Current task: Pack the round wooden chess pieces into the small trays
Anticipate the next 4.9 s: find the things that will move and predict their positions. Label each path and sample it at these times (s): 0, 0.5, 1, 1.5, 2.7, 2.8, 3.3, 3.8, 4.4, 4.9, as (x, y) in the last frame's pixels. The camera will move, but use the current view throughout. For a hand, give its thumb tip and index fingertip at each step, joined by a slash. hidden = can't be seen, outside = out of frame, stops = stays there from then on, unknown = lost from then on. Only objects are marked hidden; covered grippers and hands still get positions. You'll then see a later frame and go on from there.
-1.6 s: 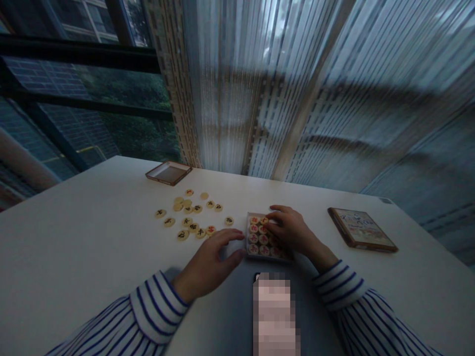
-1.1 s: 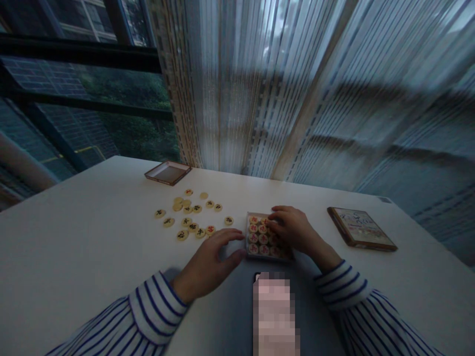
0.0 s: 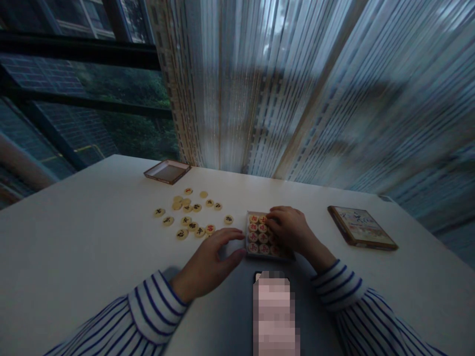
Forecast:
round wooden chess piece with red character: (210, 229) (210, 229) (210, 229) (210, 229) (210, 229) (210, 229) (211, 229) (221, 219) (234, 231) (238, 231)
left hand: (243, 250)/(244, 238) (243, 251)/(246, 239) (243, 251)/(246, 239) (243, 252)/(246, 239) (219, 235)/(221, 231) (214, 230)/(213, 222) (213, 229)/(211, 225) (222, 223)/(224, 214) (241, 238)/(237, 228) (233, 229)/(238, 225)
right hand: (267, 219)/(265, 220) (267, 220)/(266, 219) (268, 219)/(265, 219) (267, 219)/(264, 219) (265, 216)/(264, 215) (262, 218)/(261, 217) (257, 221)/(255, 219) (258, 222)/(255, 219) (243, 241)/(238, 231) (247, 236)/(241, 230)

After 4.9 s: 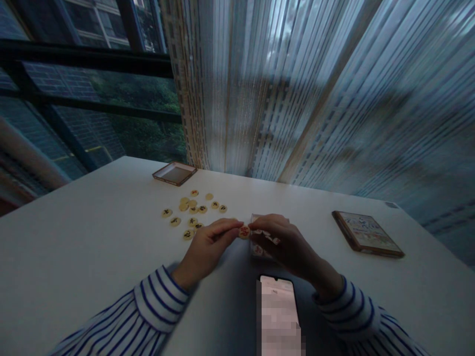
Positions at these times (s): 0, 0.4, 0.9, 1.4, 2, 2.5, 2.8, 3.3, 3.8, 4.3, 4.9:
round wooden chess piece with red character: (244, 232) (245, 229) (245, 229) (246, 229) (246, 230) (247, 231) (249, 229) (274, 211) (278, 220) stops
right hand: (253, 238)/(247, 232) (249, 239)/(249, 230) (250, 237)/(248, 229) (249, 239)/(249, 228) (248, 239)/(249, 227) (249, 240)/(249, 229) (252, 236)/(251, 226) (275, 216)/(275, 209) (278, 224)/(277, 218) (279, 226)/(277, 221) (279, 226)/(277, 223)

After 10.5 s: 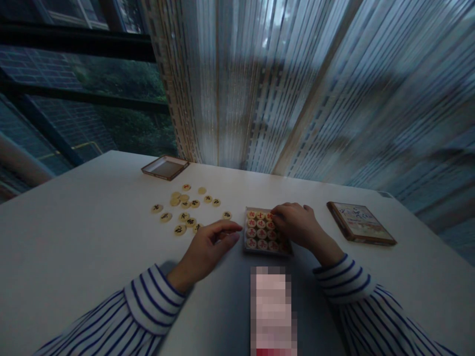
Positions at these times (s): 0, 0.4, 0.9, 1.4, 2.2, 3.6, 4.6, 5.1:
left hand: (238, 235)/(241, 230) (238, 235)/(241, 230) (238, 235)/(242, 231) (239, 235)/(242, 232) (239, 235)/(242, 233) (245, 250)/(248, 245) (226, 236)/(232, 233) (171, 193)/(175, 191)
right hand: (275, 215)/(272, 216) (275, 216)/(274, 217) (275, 216)/(274, 217) (273, 215)/(273, 217) (273, 215)/(272, 216) (283, 213)/(280, 213) (274, 206)/(268, 204) (237, 194)/(234, 198)

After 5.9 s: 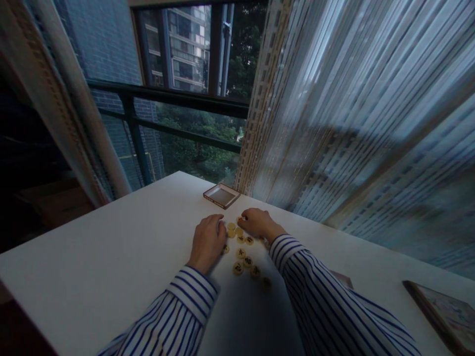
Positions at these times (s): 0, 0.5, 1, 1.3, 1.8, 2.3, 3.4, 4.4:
round wooden chess piece with red character: (240, 221) (241, 216) (257, 237) (276, 258) (316, 285) (356, 268) (351, 273) (346, 284)
left hand: (221, 223)/(225, 217) (221, 220)/(224, 214) (254, 233)/(254, 237) (276, 252)/(273, 258) (317, 281)/(311, 284) (365, 269)/(357, 265) (322, 276)/(319, 274) (321, 277)/(319, 278)
right hand: (239, 221)/(242, 220) (241, 220)/(238, 217) (257, 245)/(252, 232) (278, 270)/(277, 254) (325, 301)/(323, 282) (366, 281)/(362, 264) (357, 280)/(348, 269) (351, 287)/(346, 283)

